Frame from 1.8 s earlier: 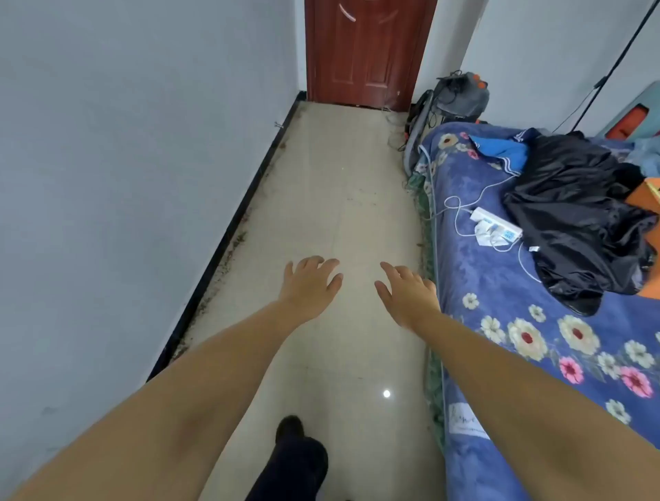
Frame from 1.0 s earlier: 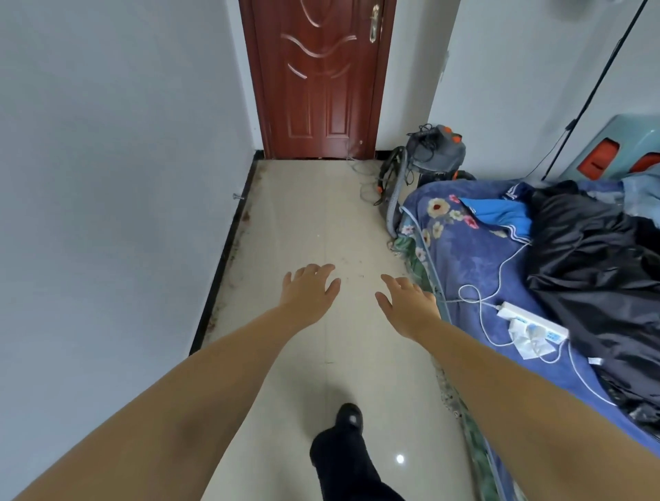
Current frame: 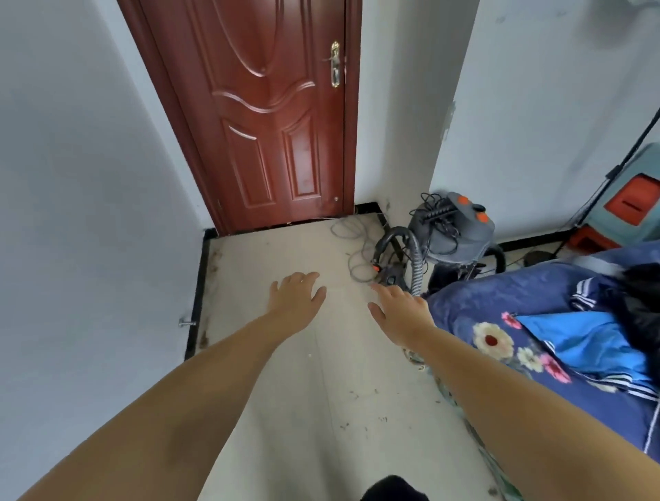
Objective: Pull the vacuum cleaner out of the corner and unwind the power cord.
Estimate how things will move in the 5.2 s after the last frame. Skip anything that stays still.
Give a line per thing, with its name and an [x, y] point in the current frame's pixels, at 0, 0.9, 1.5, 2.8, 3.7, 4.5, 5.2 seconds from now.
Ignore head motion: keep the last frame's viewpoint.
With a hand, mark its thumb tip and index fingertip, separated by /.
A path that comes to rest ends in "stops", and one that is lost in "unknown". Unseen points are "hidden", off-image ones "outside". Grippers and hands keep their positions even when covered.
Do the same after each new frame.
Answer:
gray canister vacuum cleaner: [452, 232] [452, 232] [451, 228] [384, 245] [356, 302] [374, 415] outside
left hand: [320, 285]/[316, 273] [412, 182]/[411, 182] [431, 218]/[434, 217] [359, 249]/[360, 247] [345, 323]/[341, 322] [371, 471]/[361, 460] outside
right hand: [371, 301]/[373, 283] [444, 194]/[446, 200] [448, 216]/[451, 226] [378, 237]/[378, 247] [357, 301]/[360, 309] [383, 431]/[384, 436] outside

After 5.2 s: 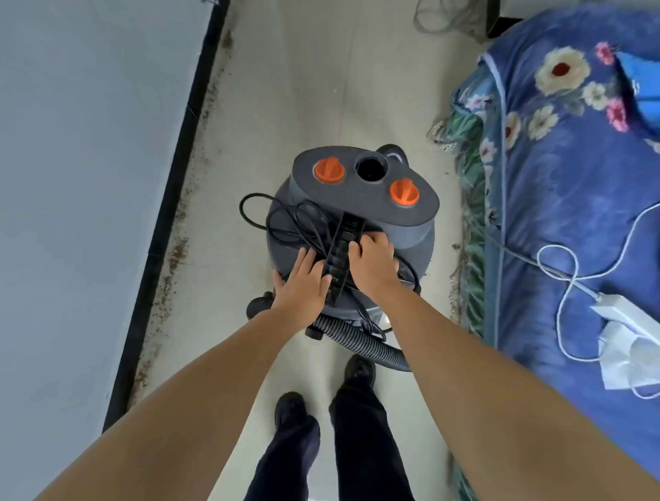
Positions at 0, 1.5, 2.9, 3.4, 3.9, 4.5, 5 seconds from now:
gray canister vacuum cleaner: [353, 222] [314, 472] outside stops
black power cord with plug: [297, 224] [297, 224] [357, 463] [184, 498] outside hidden outside
left hand: [324, 272]/[320, 260] outside/[295, 470] unknown
right hand: [354, 241]/[356, 246] outside/[336, 465] outside outside unknown

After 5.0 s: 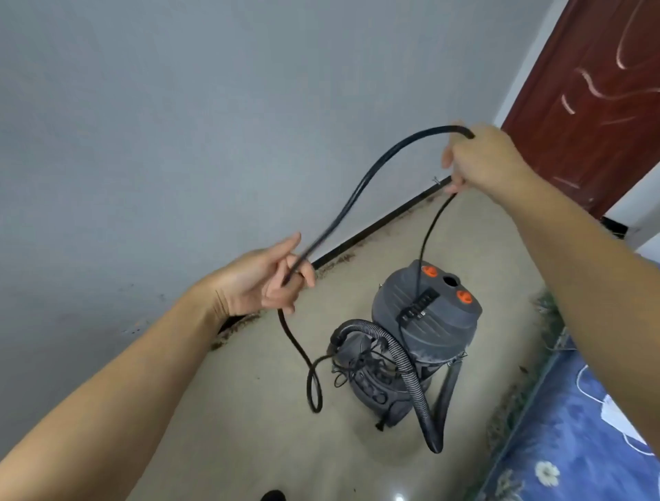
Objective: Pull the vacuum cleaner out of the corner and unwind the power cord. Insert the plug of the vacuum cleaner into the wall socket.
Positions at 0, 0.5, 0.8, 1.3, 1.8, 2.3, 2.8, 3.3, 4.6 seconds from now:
black power cord with plug: [366, 180] [317, 195] [345, 221] [348, 187] [290, 340] [195, 326] [179, 355] [187, 334] [183, 383]
left hand: [301, 234]/[308, 288] [197, 173]/[171, 210] [208, 235]/[223, 259] [289, 215]/[249, 255] [169, 370]/[211, 415] [140, 366]/[132, 407] [153, 382]/[144, 409] [187, 384]/[194, 394] [129, 352]/[110, 327]
right hand: [450, 135]/[439, 166] [445, 282]/[446, 284] [474, 178]/[461, 183] [414, 184]/[404, 189] [329, 200]/[324, 228] [233, 276]/[247, 287] [146, 244]/[132, 253] [149, 236]/[158, 241] [145, 335]/[141, 343]

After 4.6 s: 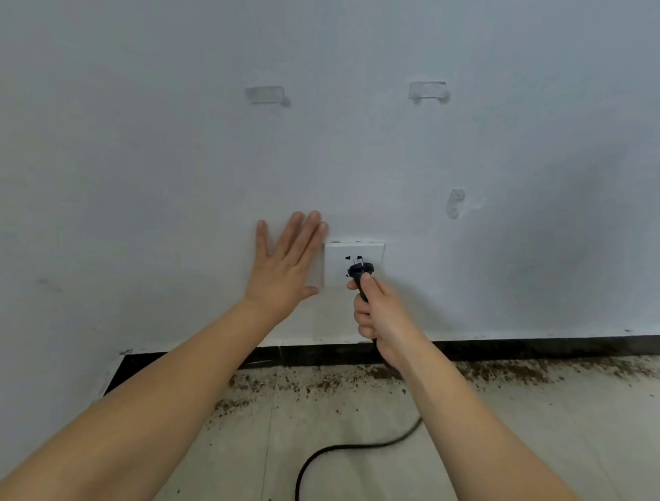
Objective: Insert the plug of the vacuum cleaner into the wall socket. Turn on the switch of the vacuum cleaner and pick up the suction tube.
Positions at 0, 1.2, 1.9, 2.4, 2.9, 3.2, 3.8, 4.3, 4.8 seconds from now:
black power cord with plug: [382, 444] [357, 426] outside stops
left hand: [312, 294]/[314, 219] [307, 293]/[314, 218] [412, 141]/[389, 140] unknown
right hand: [363, 274]/[348, 288] [350, 254]/[339, 274] [521, 213]/[502, 224] unknown

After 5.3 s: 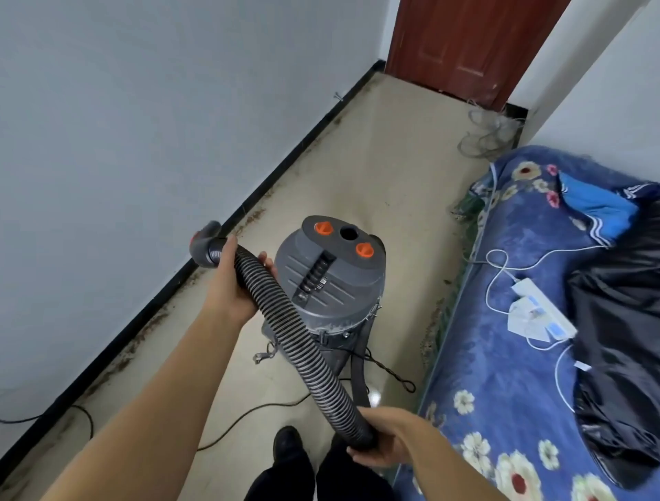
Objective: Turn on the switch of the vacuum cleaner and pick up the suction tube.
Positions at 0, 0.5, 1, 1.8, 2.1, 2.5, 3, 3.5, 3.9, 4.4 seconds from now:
gray canister vacuum cleaner: [330, 277] [330, 277] [330, 277] [330, 277] [330, 277] [330, 277] [330, 277] [330, 273] [326, 266] [325, 253]
ribbed suction hose with black and orange nozzle: [273, 305] [205, 336] [120, 461] outside outside [282, 382] [298, 368] [302, 352] [294, 357] [285, 359]
left hand: [240, 234]/[257, 249] [186, 267]/[195, 278] [88, 377]/[100, 392] outside [199, 472]/[202, 474] [276, 348]/[273, 357] [289, 340]/[289, 348] [296, 325]/[293, 332] [291, 331]/[289, 338] [283, 334]/[280, 341]

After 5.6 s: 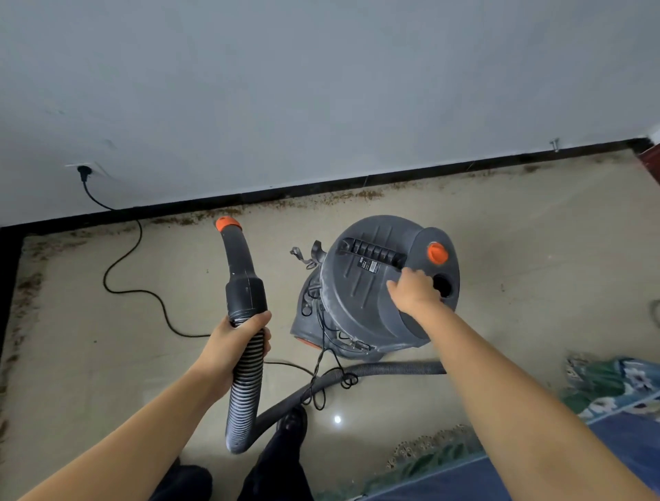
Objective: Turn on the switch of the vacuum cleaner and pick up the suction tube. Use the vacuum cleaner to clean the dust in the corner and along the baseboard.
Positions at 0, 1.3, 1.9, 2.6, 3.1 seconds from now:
ribbed suction hose with black and orange nozzle: [247, 341] outside outside [75, 456] [89, 463]
left hand: [271, 316]/[263, 320] outside outside [73, 446]/[73, 448] [95, 453]/[97, 453]
right hand: [391, 277]/[404, 277] outside outside [19, 481]/[17, 477] [45, 483]/[46, 479]

